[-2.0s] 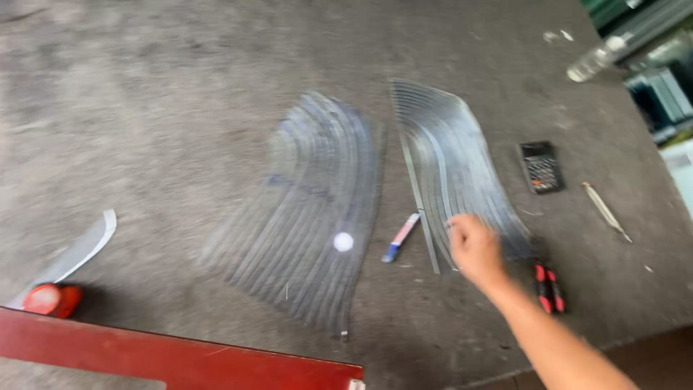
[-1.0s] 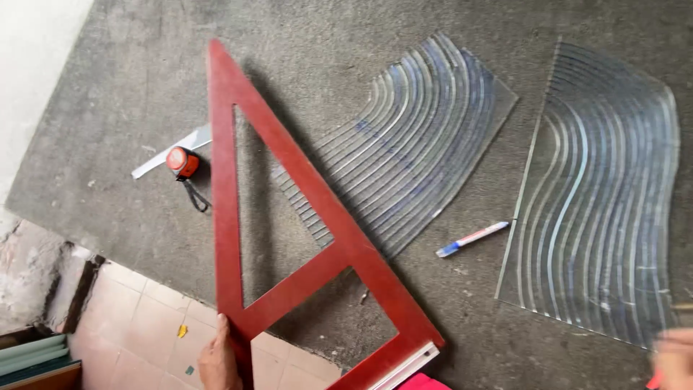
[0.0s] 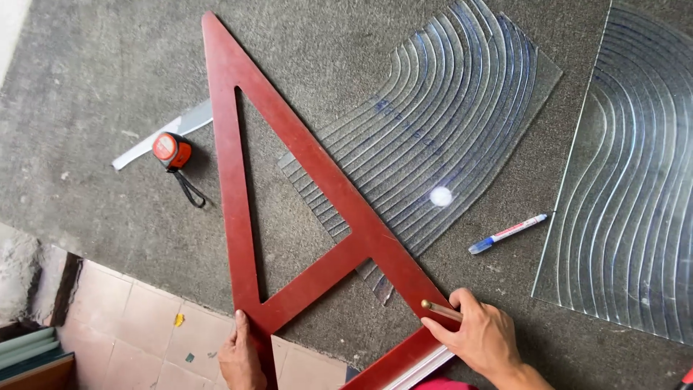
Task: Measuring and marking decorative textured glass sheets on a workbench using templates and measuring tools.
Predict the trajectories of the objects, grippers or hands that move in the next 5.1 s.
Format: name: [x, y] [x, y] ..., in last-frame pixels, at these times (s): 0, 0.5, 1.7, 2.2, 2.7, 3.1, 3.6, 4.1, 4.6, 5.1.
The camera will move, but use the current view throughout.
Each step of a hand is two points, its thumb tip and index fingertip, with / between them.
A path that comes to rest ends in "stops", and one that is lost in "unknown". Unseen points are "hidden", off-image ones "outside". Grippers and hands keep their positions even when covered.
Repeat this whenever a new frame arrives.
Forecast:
pen-style glass cutter with brass cap: [446, 312] [451, 312] [438, 304] [436, 292] [438, 299] [405, 217] [256, 146] [234, 164] [241, 166] [260, 163]
left hand: [239, 314]/[251, 325] [242, 313]/[252, 330] [387, 264]/[344, 191] [388, 259]/[340, 185] [388, 251]/[345, 189] [390, 249]/[343, 186] [390, 251]/[344, 188] [392, 244]/[346, 187] stops
right hand: [433, 318]/[454, 306] [436, 319]/[456, 312] [434, 323]/[454, 319] [438, 317]/[460, 312] [441, 320]/[459, 313] [429, 218]/[425, 235] [318, 137]/[323, 135] [301, 142]/[306, 143] [304, 145]/[310, 147] [322, 146]/[328, 147]

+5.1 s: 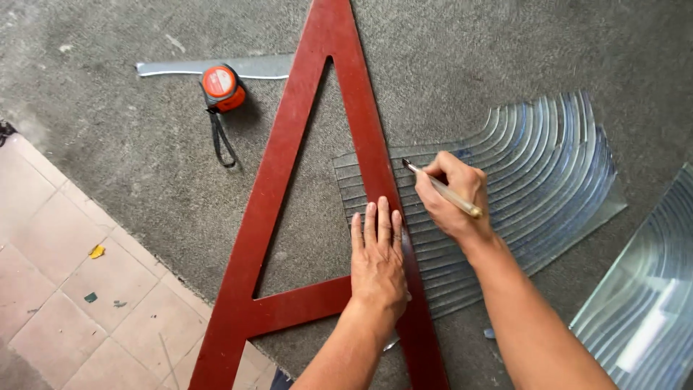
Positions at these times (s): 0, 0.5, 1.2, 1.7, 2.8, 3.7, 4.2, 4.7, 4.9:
pen-style glass cutter with brass cap: [444, 191] [419, 186] [429, 199] [423, 203] [446, 222] [439, 233] [429, 237] [450, 242] [439, 250]
right hand: [418, 172]/[423, 177] [398, 171]/[405, 175] [407, 181]/[414, 188] [406, 187]/[414, 194] [420, 204]/[426, 209] [420, 219]/[428, 223] [411, 217]/[415, 225] [427, 226]/[431, 229] [417, 230]/[422, 234]

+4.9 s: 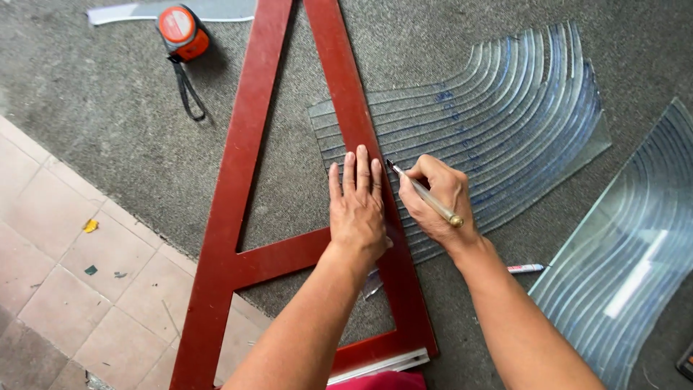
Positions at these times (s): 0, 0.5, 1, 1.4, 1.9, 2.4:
pen-style glass cutter with brass cap: [426, 195] [418, 197] [420, 209] [416, 210] [428, 220] [424, 223]
right hand: [403, 176]/[408, 179] [398, 177]/[404, 183] [401, 189]/[409, 195] [401, 190]/[402, 198] [411, 201]/[418, 206] [404, 201]/[408, 209]

